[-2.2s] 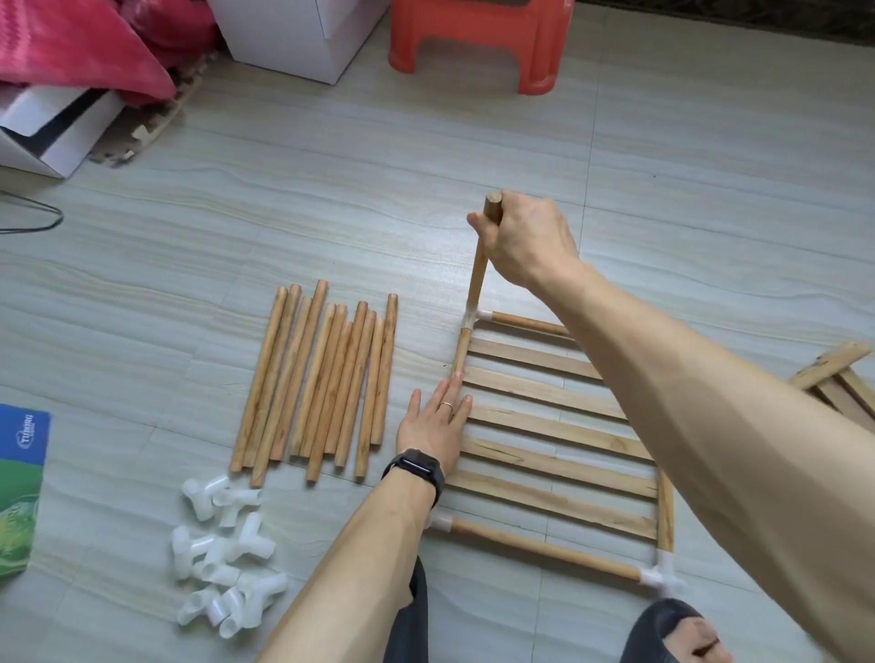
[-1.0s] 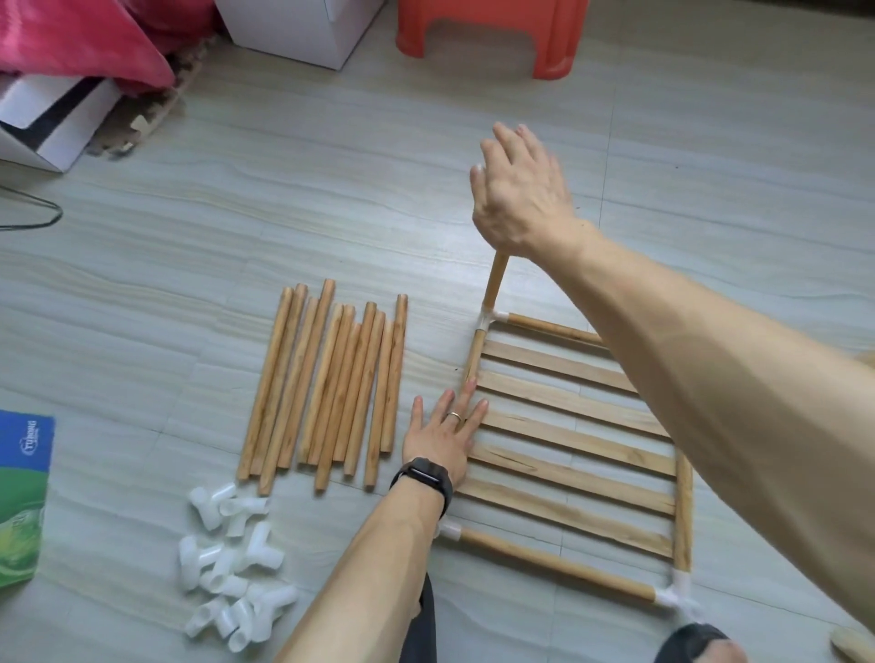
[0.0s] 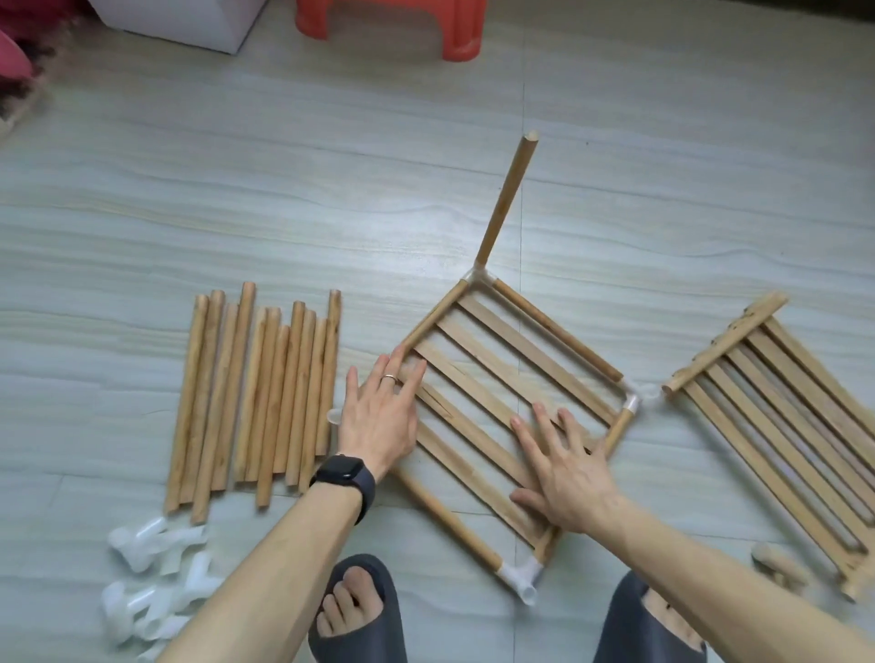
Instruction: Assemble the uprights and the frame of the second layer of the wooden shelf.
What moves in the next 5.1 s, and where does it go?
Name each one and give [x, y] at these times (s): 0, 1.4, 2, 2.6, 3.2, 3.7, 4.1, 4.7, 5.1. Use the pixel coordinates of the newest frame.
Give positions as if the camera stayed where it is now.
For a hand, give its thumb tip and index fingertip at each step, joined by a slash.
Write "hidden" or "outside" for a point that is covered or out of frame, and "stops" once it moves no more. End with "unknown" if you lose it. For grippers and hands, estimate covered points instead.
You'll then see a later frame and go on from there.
slatted wooden shelf frame with white corners: [495, 417] [506, 358] [509, 375] [528, 420] [526, 421] [520, 438] [514, 422] [522, 364] [522, 353]
wooden dowel: [312, 406] [378, 347] [475, 277] [406, 323] [375, 338] [339, 340] [447, 153] stops
wooden dowel: [328, 372] [328, 372] [328, 372] [328, 372] [328, 372] [328, 372] [328, 372] [334, 441] [351, 402]
left hand: [407, 403]/[418, 353] [372, 376]/[363, 382] [429, 413]/[412, 359] [425, 435]/[413, 385] [420, 435]/[410, 392] [413, 434]/[408, 390] [413, 407]/[410, 365] [342, 419]/[333, 380] [356, 387]/[336, 359]
right hand: [508, 487]/[517, 414] [446, 388]/[487, 354] [490, 239]/[491, 267] [403, 292]/[418, 308] [348, 324]/[376, 329] [297, 340]/[325, 343] [453, 558]/[443, 460] [428, 413]/[451, 356] [465, 449]/[453, 406]

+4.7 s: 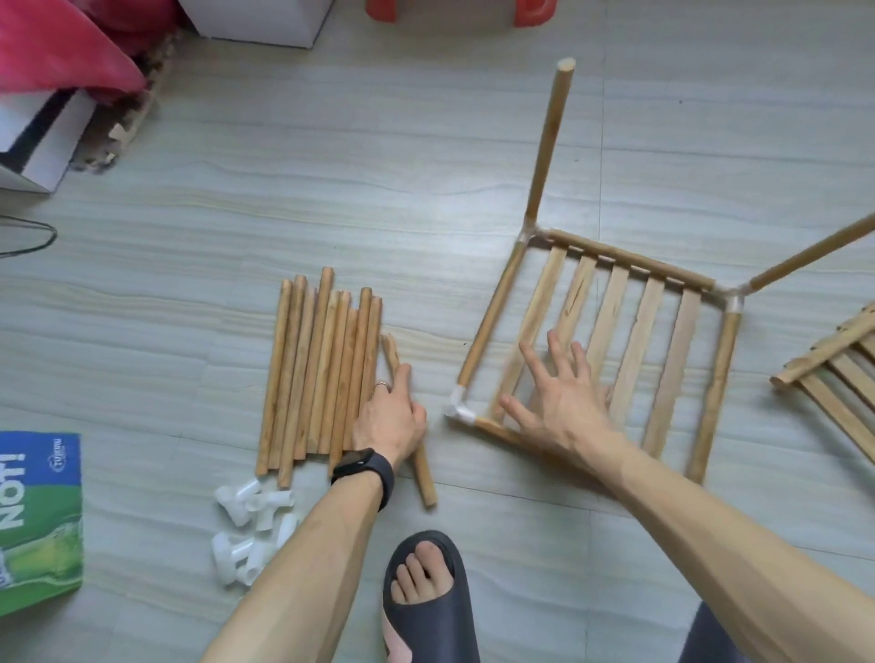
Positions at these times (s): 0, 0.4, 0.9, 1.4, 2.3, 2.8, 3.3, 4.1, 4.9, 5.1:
slatted wooden shelf frame with white corners: [602, 349] [600, 337] [597, 324] [586, 326] [592, 319] [577, 330] [601, 330] [613, 330] [609, 334] [603, 329]
wooden dowel: [409, 420] [425, 383] [515, 367] [527, 326] [429, 359] [429, 356] [446, 369] [433, 359] [437, 371] [440, 335]
left hand: [414, 399]/[405, 361] [428, 369]/[408, 341] [496, 398]/[508, 355] [458, 381]/[452, 380] [452, 386]/[458, 404] [433, 386]/[441, 374] [501, 245]/[494, 298] [481, 259]/[465, 301] [479, 265]/[472, 300] [360, 235]/[415, 257]
right hand: [499, 397]/[523, 340] [537, 435]/[524, 391] [514, 337]/[517, 361] [553, 278]/[554, 308] [405, 342]/[437, 342] [418, 360]/[432, 352] [540, 408]/[524, 399] [539, 412]/[523, 393] [536, 413]/[523, 391] [536, 415]/[515, 378]

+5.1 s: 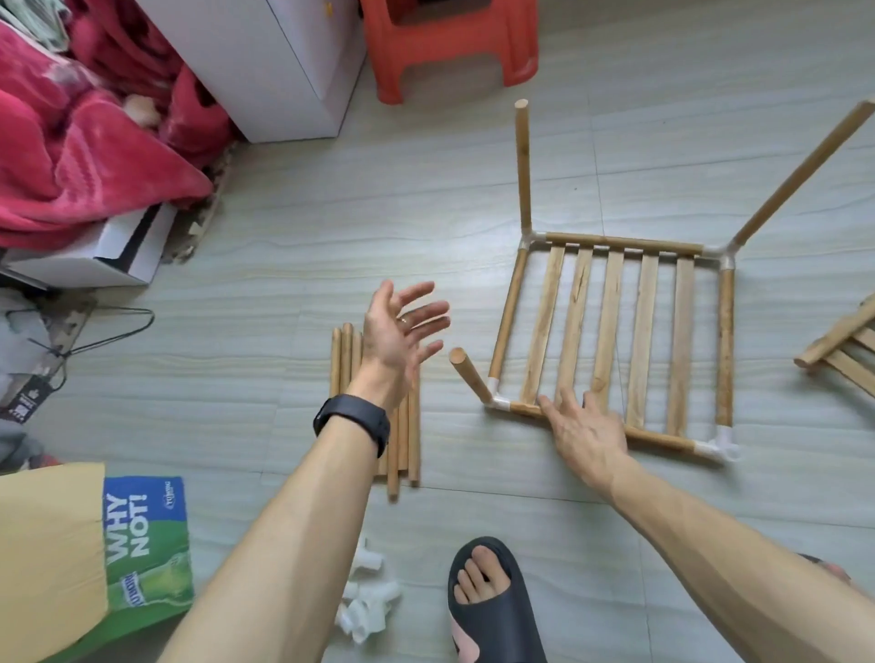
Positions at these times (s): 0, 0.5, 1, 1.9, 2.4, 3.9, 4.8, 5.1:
slatted wooden shelf frame with white corners: [615, 335] [616, 332] [649, 337] [613, 330] [605, 328] [644, 333] [618, 337] [613, 336]
wooden dowel: [801, 175] [801, 175] [801, 175] [801, 175] [801, 175] [831, 418] [858, 417] [857, 419]
wooden dowel: [394, 424] [415, 397] [681, 132] outside [801, 447] [518, 386] [505, 408] [507, 406]
wooden dowel: [413, 417] [435, 391] [416, 397] stops
left hand: [393, 284]/[438, 296] [434, 427]/[424, 436] [541, 206]/[531, 188] [659, 440]/[651, 399] [654, 438]/[648, 399] [546, 306]/[530, 350] [525, 349]/[527, 373] [540, 346]/[538, 365]
right hand: [567, 422]/[544, 390] [558, 407]/[539, 382] [633, 203]/[602, 208] outside/[866, 428] [777, 435]/[772, 454] [860, 331]/[851, 384] outside [872, 329]/[866, 356]

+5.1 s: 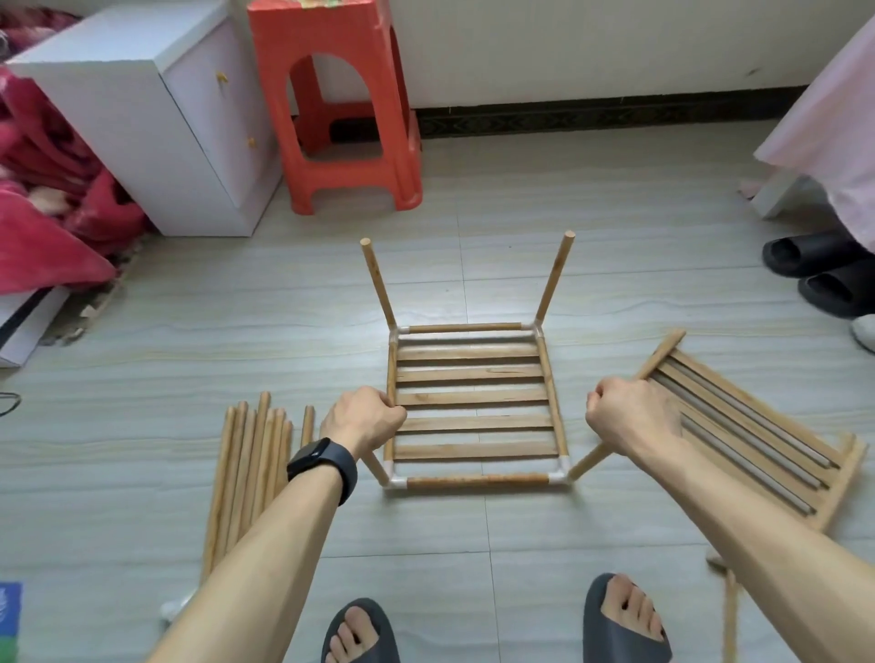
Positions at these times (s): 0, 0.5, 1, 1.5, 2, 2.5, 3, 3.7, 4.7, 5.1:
white plastic corner connector: hidden [140, 627] [170, 606] [194, 602] [227, 437] [333, 345] [370, 375] [342, 419] [353, 425] [354, 426]
left hand: [395, 409]/[395, 425] [218, 511]/[227, 501] [197, 604]/[171, 579] [210, 598]/[205, 592] [248, 426]/[255, 403] [372, 338]/[344, 299] [374, 376]/[359, 337] [333, 415]/[332, 380] [349, 424]/[341, 388] [348, 431]/[345, 393]
right hand: [601, 388]/[604, 407] [432, 437]/[460, 440] [318, 574]/[320, 543] [328, 575]/[342, 546] [255, 406]/[266, 421] [372, 310]/[354, 336] [403, 361]/[384, 358] [372, 408]/[363, 409] [374, 417]/[373, 415] [372, 422]/[375, 423]

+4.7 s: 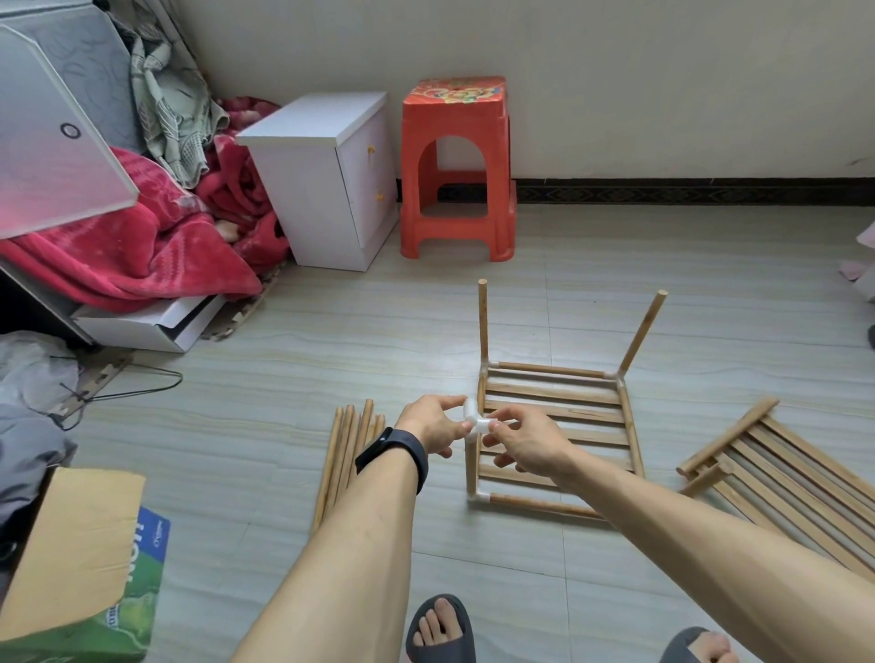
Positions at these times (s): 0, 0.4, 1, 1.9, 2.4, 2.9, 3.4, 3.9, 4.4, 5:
white plastic corner connector: hidden hidden hidden [332, 544] [334, 477] [834, 334] outside outside outside outside
left hand: [474, 418]/[465, 392] [474, 424]/[467, 397] [472, 412]/[463, 391] [340, 580]/[345, 570] [347, 481]/[362, 463] [634, 332]/[656, 291] [789, 391]/[761, 370] [737, 442]/[729, 422] [738, 455]/[722, 436] [719, 450]/[712, 440]
right hand: [492, 418]/[488, 418] [490, 422]/[489, 425] [488, 414]/[497, 418] [429, 564]/[427, 542] [396, 488]/[401, 499] [663, 326]/[635, 348] [805, 378]/[760, 393] [749, 451]/[735, 449] [749, 445]/[741, 441] [734, 456]/[724, 454]

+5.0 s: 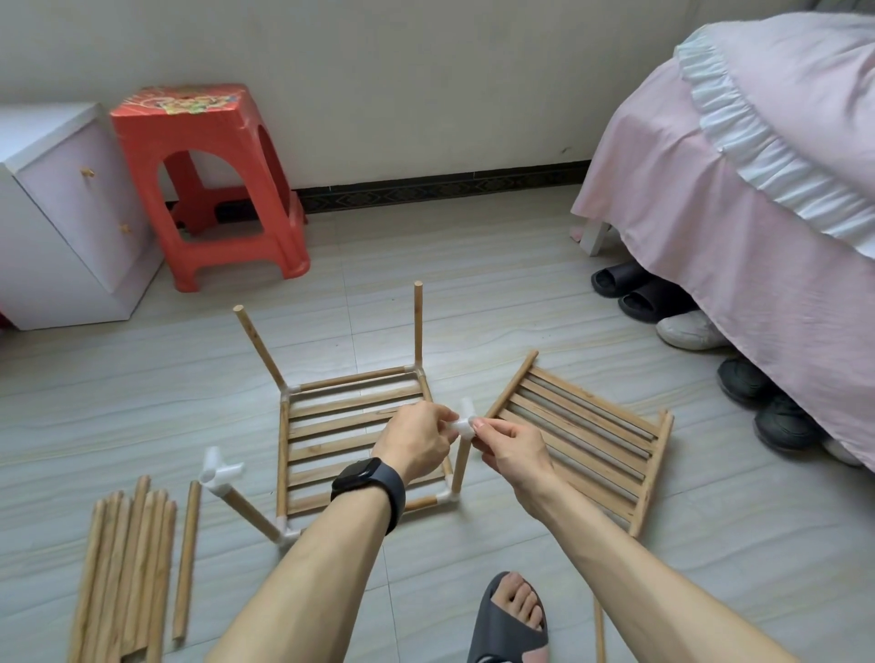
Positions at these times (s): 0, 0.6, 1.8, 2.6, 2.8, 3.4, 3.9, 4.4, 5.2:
slatted wooden shelf frame with white corners: [358, 448] [358, 448] [352, 442] [325, 476] [322, 486] [328, 468] [332, 442] [334, 444] [326, 444]
wooden dowel: [459, 465] [459, 465] [453, 439] [244, 351] stops
wooden dowel: [418, 324] [418, 324] [418, 324] [418, 324] [418, 324] [174, 514] [224, 516] [245, 511] [269, 507]
wooden dowel: [261, 349] [261, 349] [261, 349] [229, 576] [307, 591] [389, 527] [420, 474] [436, 455] [408, 479]
wooden dowel: [252, 514] [252, 514] [259, 516] [437, 451] [424, 417] [392, 331] stops
white plastic corner connector: [217, 472] [217, 472] [233, 477] [426, 374] [368, 278] [368, 278] [368, 278] [368, 278] hidden
white plastic corner connector: [463, 422] [458, 426] [452, 381] [221, 303] stops
left hand: [456, 421]/[455, 412] [454, 428]/[451, 415] [235, 459]/[245, 469] [219, 528]/[236, 528] [303, 481]/[308, 480] [123, 505]/[149, 482] [179, 490]/[195, 479] [201, 478]/[213, 466] outside
right hand: [472, 421]/[468, 421] [464, 421]/[464, 427] [436, 390]/[433, 385] [435, 406]/[412, 376] [398, 398]/[396, 371] [385, 489]/[386, 491] [413, 436]/[423, 441] [430, 424]/[432, 411] [232, 642]/[228, 620]

